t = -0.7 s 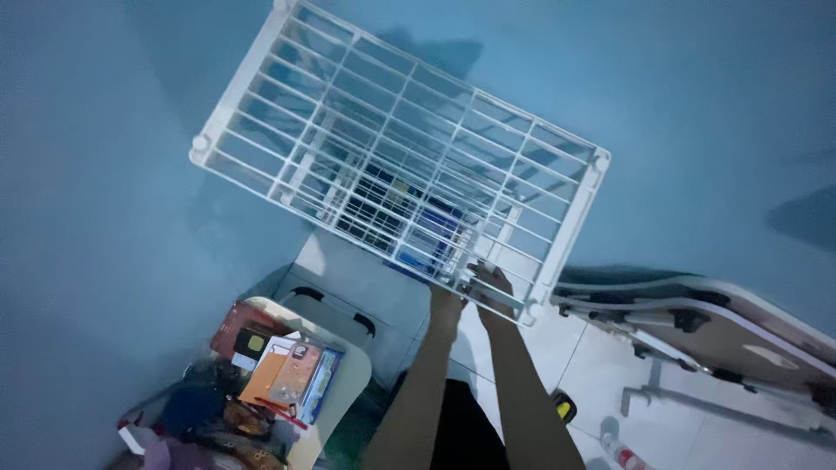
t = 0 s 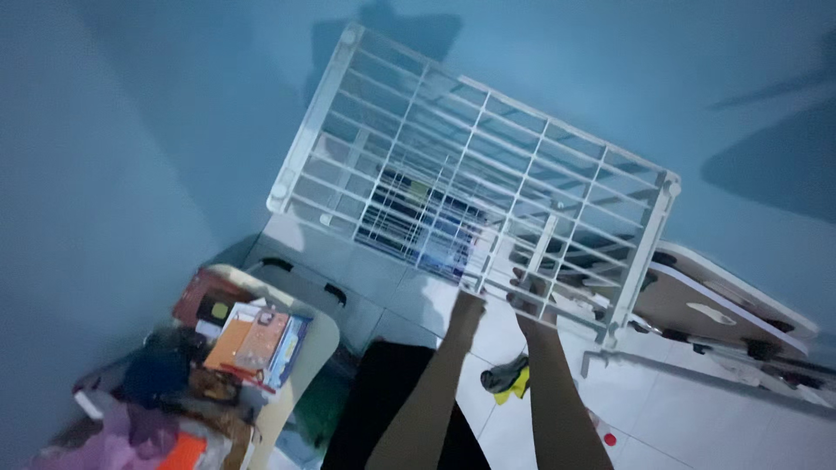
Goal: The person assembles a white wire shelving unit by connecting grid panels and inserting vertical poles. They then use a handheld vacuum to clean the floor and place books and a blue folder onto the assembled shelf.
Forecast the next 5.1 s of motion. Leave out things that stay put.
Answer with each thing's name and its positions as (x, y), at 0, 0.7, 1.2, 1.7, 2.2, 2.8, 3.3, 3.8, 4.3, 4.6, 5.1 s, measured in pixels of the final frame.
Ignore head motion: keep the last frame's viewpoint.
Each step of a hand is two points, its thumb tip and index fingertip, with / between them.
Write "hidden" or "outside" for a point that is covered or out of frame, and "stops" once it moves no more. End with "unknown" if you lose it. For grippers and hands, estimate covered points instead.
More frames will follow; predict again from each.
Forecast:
white wire shelving rack: (464, 196) (536, 214) stops
green plastic bag: (317, 407) (317, 407) (317, 407) (368, 395) (404, 378) (488, 337) stops
metal ruler: hidden hidden outside outside outside (364, 447) (420, 406) (415, 414) outside outside hidden
stack of blue folders: hidden (312, 457) (312, 457) (312, 457) (312, 457) (312, 457) (376, 412) (390, 436) outside outside outside
left hand: (484, 291)/(481, 281) (364, 405)/(365, 388) outside/(325, 466) outside/(360, 465) (376, 469)/(375, 468) (370, 449)/(368, 440) (359, 405)/(351, 397) (389, 450)/(369, 427) outside outside outside/(437, 455)
right hand: (540, 273)/(526, 266) (380, 399)/(371, 406) (348, 458)/(352, 455) (363, 425)/(357, 414) (384, 418)/(387, 419) (397, 448)/(402, 439) (427, 439)/(423, 441) (431, 447)/(433, 439) outside outside/(573, 441) outside/(540, 449)

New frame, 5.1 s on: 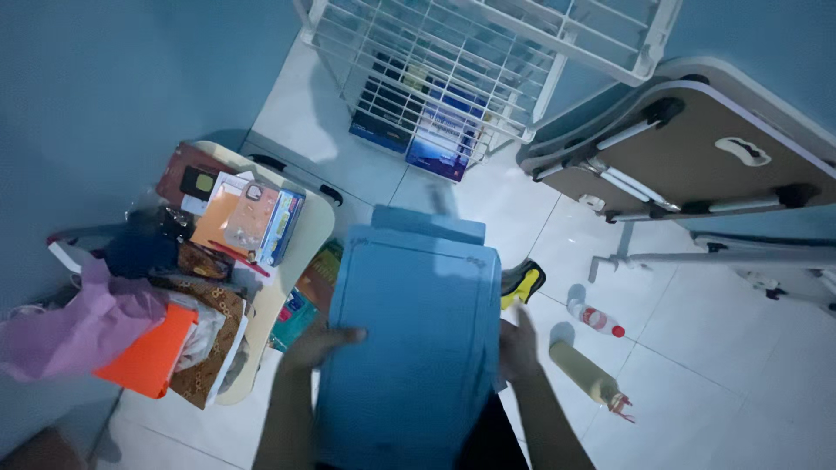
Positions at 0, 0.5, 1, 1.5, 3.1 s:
stack of blue folders: (411, 342) (397, 213) (376, 159) (401, 103) (401, 109)
left hand: (361, 335)/(365, 308) (362, 281)/(351, 287) (349, 215)/(351, 213) (367, 131)/(358, 126) (391, 191)/(388, 189)
right hand: (496, 323)/(471, 312) (436, 270)/(439, 263) (397, 208)/(405, 210) (413, 160)/(416, 158) (428, 244)/(425, 237)

